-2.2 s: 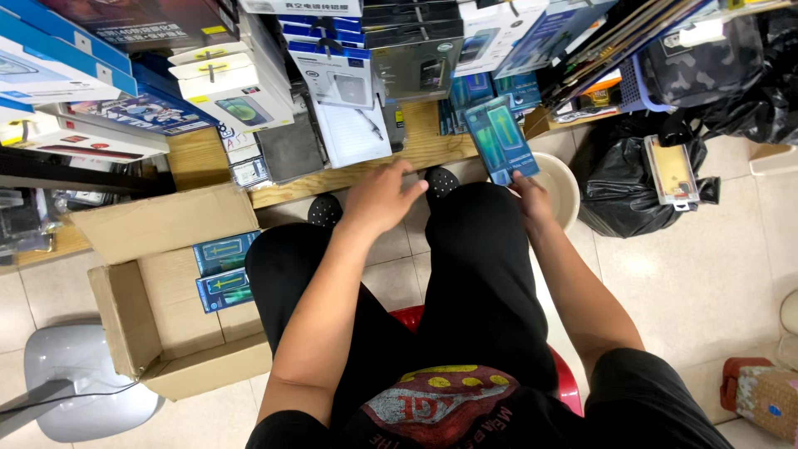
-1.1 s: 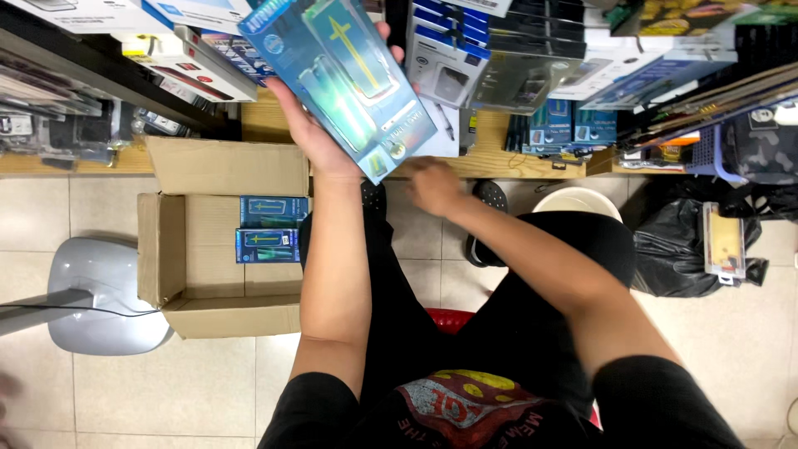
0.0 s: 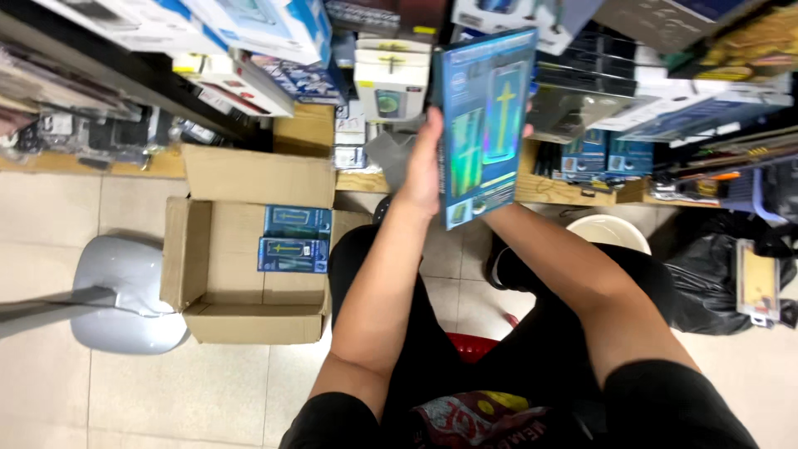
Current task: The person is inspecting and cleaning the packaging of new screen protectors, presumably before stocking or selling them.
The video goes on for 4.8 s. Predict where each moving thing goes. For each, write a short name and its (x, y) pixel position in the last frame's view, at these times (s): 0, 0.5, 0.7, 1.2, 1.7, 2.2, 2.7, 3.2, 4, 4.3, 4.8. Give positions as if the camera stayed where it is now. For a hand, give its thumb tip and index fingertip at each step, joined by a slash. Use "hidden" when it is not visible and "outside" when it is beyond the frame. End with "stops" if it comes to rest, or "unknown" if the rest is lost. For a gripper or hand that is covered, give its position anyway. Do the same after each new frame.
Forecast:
blue screen protector box: (485, 127) (496, 156) (502, 165) (500, 153) (512, 184) (516, 110) (463, 108) (496, 242) (451, 122) (482, 134) (552, 208)
gray cleaning cloth: (391, 156) (585, 146) (583, 150) (598, 128) (569, 132) (503, 171) (492, 214) (575, 152) (489, 214) (551, 176) (606, 177)
left hand: (433, 103)/(471, 101) (462, 119)/(513, 110) (481, 115)/(526, 108) (498, 114)/(513, 119) (500, 150)/(537, 148) (456, 122)/(525, 112) (413, 99)/(485, 67) (492, 153)/(527, 146) (400, 103)/(453, 73) (483, 133)/(462, 81) (542, 230)/(572, 171)
right hand: (448, 150)/(438, 143) (651, 132)/(621, 118) (653, 131)/(617, 108) (628, 123)/(617, 133) (530, 180)/(562, 112) (456, 227)/(465, 183) (536, 253)/(487, 214) (539, 238)/(543, 153) (492, 287)/(443, 224) (596, 160)/(571, 142) (658, 246)/(584, 156)

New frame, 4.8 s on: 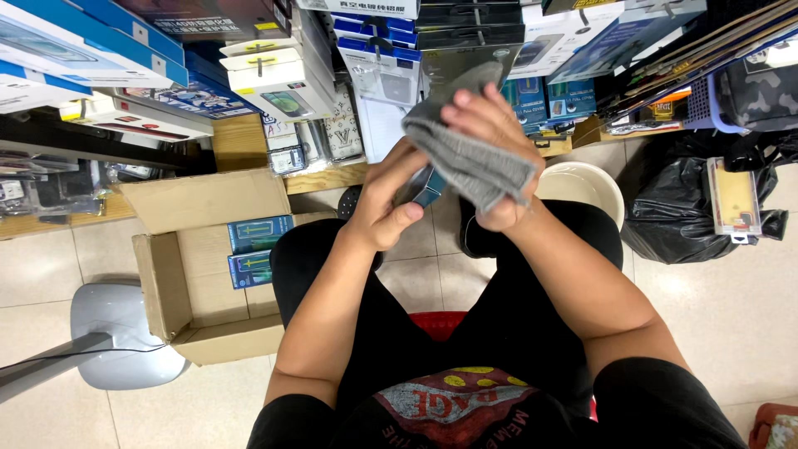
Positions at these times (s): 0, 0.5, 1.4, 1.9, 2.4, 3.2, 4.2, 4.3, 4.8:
blue screen protector box: (429, 187) (410, 173) (381, 151) (301, 110) (413, 162) (318, 116) (408, 241) (373, 92) (359, 79)
gray cleaning cloth: (464, 147) (452, 166) (430, 153) (432, 189) (458, 126) (446, 163) (402, 147) (384, 171) (391, 170)
left hand: (419, 213)/(445, 144) (413, 197)/(434, 151) (322, 117)/(338, 88) (239, 106)/(241, 87) (366, 114)/(387, 109) (242, 121)/(272, 73) (361, 124)/(416, 98) (337, 116)/(398, 91) (301, 101)/(376, 73)
right hand: (522, 209)/(448, 127) (496, 234)/(433, 146) (431, 186)/(417, 122) (436, 181)/(404, 156) (459, 170)/(445, 100) (455, 159)/(441, 126) (381, 221)/(381, 147) (371, 251)/(353, 173) unknown

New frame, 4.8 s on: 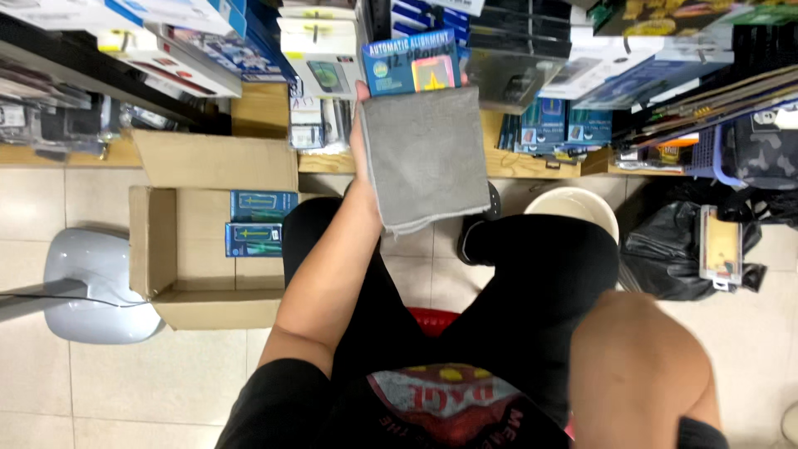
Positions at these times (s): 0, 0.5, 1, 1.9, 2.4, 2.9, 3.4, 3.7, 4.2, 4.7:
blue screen protector box: (411, 65) (412, 77) (407, 71) (421, 133) (438, 188) (403, 74) (400, 128) (438, 187) (381, 92) (408, 123)
gray cleaning cloth: (424, 158) (420, 167) (420, 161) (517, 107) (461, 110) (432, 134) (460, 161) (460, 95) (401, 187) (506, 145)
left hand: (355, 75)/(426, 63) (348, 74)/(437, 68) (328, 72)/(424, 64) (396, 101)/(423, 73) (428, 126)/(452, 87) (372, 60)/(423, 60) (395, 74)/(378, 49) (444, 108)/(439, 65) (363, 69)/(368, 39) (390, 73)/(382, 45)

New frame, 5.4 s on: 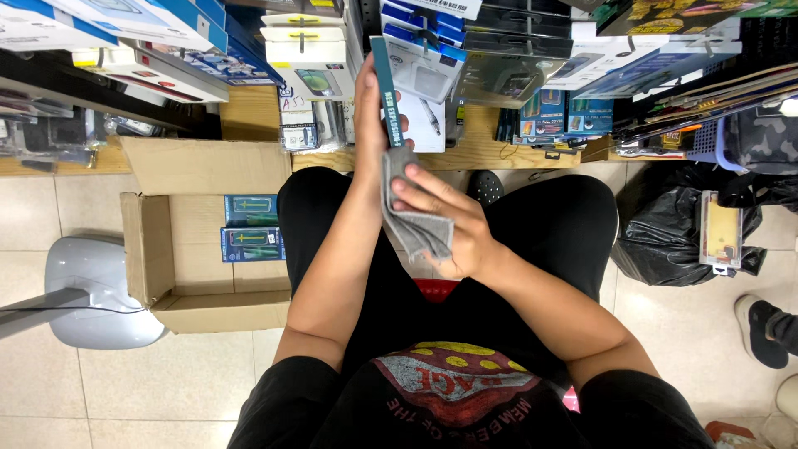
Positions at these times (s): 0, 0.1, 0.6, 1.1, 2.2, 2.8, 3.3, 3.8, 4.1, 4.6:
blue screen protector box: (389, 110) (385, 112) (437, 124) (423, 134) (411, 86) (375, 119) (429, 204) (406, 88) (372, 109) (376, 127)
gray cleaning cloth: (411, 212) (414, 224) (502, 147) (481, 159) (413, 156) (459, 173) (448, 120) (410, 160) (399, 189) (515, 160)
left hand: (371, 81)/(378, 55) (362, 79)/(371, 58) (423, 112)/(385, 50) (383, 109)/(404, 95) (364, 93)/(417, 68) (323, 74)/(357, 35) (408, 103)/(448, 90) (356, 88)/(406, 58) (305, 75)/(352, 43) (294, 102)/(327, 76)
right hand: (411, 243)/(400, 206) (420, 255)/(403, 219) (516, 137)/(508, 120) (483, 130)/(468, 139) (387, 213)/(376, 172) (492, 184)/(485, 166) (428, 174)/(420, 120) (385, 217)/(372, 173) (393, 247)/(367, 210) (533, 182)/(557, 156)

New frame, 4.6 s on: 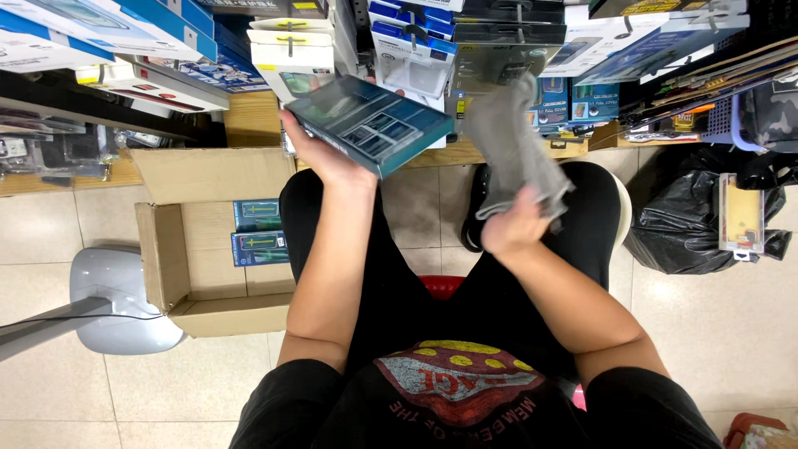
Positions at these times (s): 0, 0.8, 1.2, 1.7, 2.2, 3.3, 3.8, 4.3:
blue screen protector box: (368, 123) (373, 129) (380, 127) (380, 138) (469, 101) (308, 125) (270, 130) (293, 126)
gray cleaning cloth: (514, 150) (464, 153) (435, 198) (489, 137) (467, 178) (418, 144) (366, 126) hidden
left hand: (285, 103)/(317, 76) (300, 121)/(329, 102) (305, 123)/(328, 102) (301, 107)/(330, 71) (468, 201)/(451, 93) (215, 123)/(250, 39) (170, 125)/(204, 45) (203, 118)/(255, 38)
right hand: (533, 171)/(556, 143) (471, 193)/(446, 143) (446, 255)/(419, 191) (510, 153)/(496, 137) (487, 242)/(449, 176) (439, 124)/(427, 124) (377, 118)/(363, 121) (356, 109)/(357, 115)

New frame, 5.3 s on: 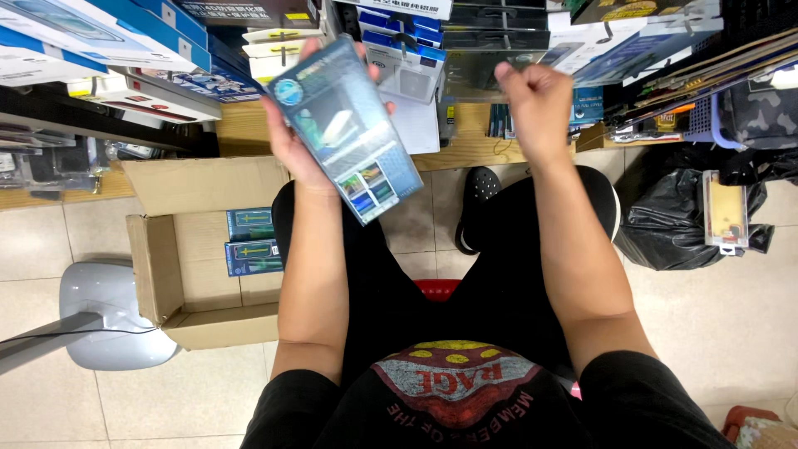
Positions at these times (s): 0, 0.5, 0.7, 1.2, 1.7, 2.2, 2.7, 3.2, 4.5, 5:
blue screen protector box: (345, 130) (366, 124) (371, 113) (422, 158) (429, 118) (432, 121) (437, 126) (442, 128) (430, 117) (432, 109)
left hand: (267, 100)/(316, 44) (291, 93)/(351, 41) (311, 100)/(387, 55) (418, 184)/(451, 126) (458, 149)/(399, 69) (441, 157)/(433, 78) (441, 160)/(437, 79) (444, 166)/(436, 78) (440, 141)/(425, 78) (441, 126)/(425, 103)
right hand: (493, 70)/(514, 105) (419, 141)/(417, 155) (425, 134)/(419, 144) (464, 123)/(455, 109) (450, 109)/(453, 101) (454, 123)/(450, 111) (466, 121)/(456, 105) (459, 112)/(458, 123) (457, 128)/(444, 121) (433, 127)/(442, 119)

